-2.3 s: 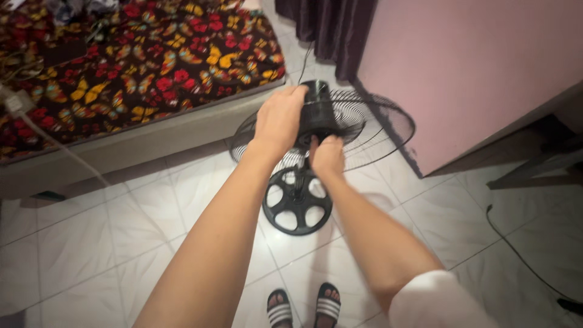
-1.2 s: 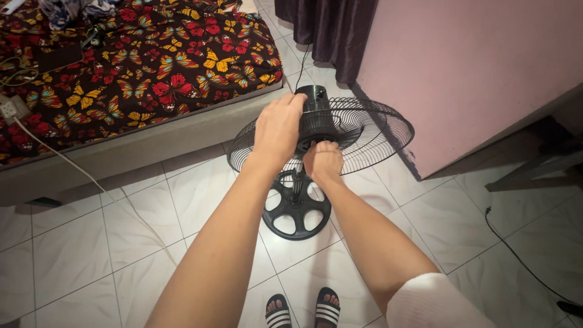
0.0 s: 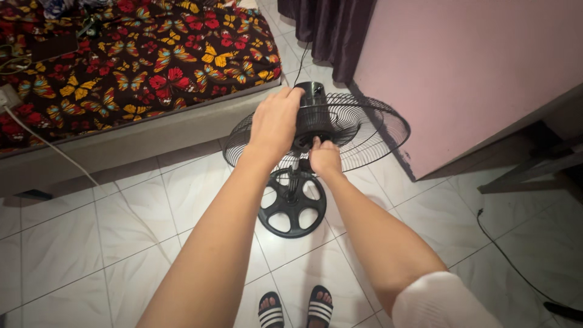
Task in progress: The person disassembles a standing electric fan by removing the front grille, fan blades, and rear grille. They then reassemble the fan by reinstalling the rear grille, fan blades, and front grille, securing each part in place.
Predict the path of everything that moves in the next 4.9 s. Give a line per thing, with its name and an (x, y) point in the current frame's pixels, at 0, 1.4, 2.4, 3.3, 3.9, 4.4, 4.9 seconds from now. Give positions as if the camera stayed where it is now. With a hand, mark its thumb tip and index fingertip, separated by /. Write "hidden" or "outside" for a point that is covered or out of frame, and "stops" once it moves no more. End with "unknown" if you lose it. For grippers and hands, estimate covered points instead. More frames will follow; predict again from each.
left hand: (289, 111)/(300, 94) outside outside outside outside outside outside
right hand: (316, 138)/(322, 150) outside outside outside outside outside outside

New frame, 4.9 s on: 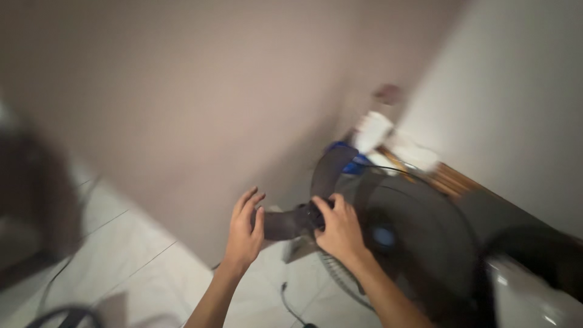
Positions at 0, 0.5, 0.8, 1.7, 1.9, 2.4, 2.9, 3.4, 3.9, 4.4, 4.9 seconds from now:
dark three-blade fan propeller: (315, 215) (106, 300) outside outside outside outside outside outside outside outside outside
left hand: (261, 207)/(264, 194) outside outside outside outside outside outside outside outside outside outside
right hand: (319, 229)/(315, 198) outside outside outside outside outside outside outside outside outside outside

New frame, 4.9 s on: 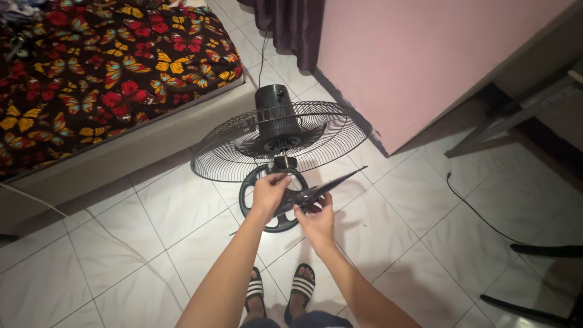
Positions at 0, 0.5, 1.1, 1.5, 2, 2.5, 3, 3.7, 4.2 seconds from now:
dark three-blade fan propeller: (306, 199) (306, 193) (302, 188) (302, 183) (302, 181) (303, 181) (301, 178) (297, 168) (294, 158)
left hand: (289, 178)/(286, 176) (293, 175)/(289, 177) (296, 172)/(292, 173) (297, 174)/(292, 176) (297, 172)/(293, 174) (299, 168)/(289, 170) (286, 162)/(283, 165) (301, 112)/(279, 105) (301, 117)/(282, 112)
right hand: (295, 208)/(316, 190) (296, 202)/(315, 186) (293, 193)/(309, 180) (291, 190)/(311, 175) (291, 188)/(313, 173) (293, 187)/(316, 174) (292, 184)/(315, 170) (285, 175)/(303, 160) (281, 169)/(299, 152)

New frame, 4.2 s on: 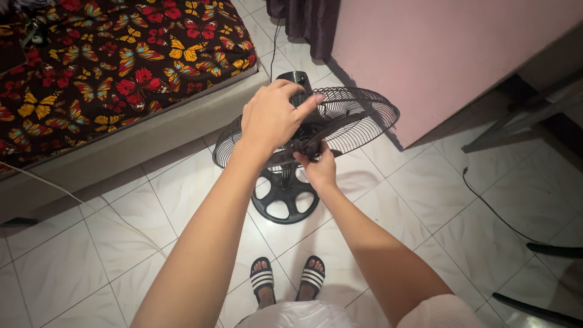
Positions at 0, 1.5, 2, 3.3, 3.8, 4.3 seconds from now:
dark three-blade fan propeller: (309, 144) (377, 168) hidden hidden hidden hidden
left hand: (321, 99)/(300, 95) (507, 284)/(520, 270) outside outside outside outside
right hand: (294, 154)/(313, 138) outside outside outside outside outside

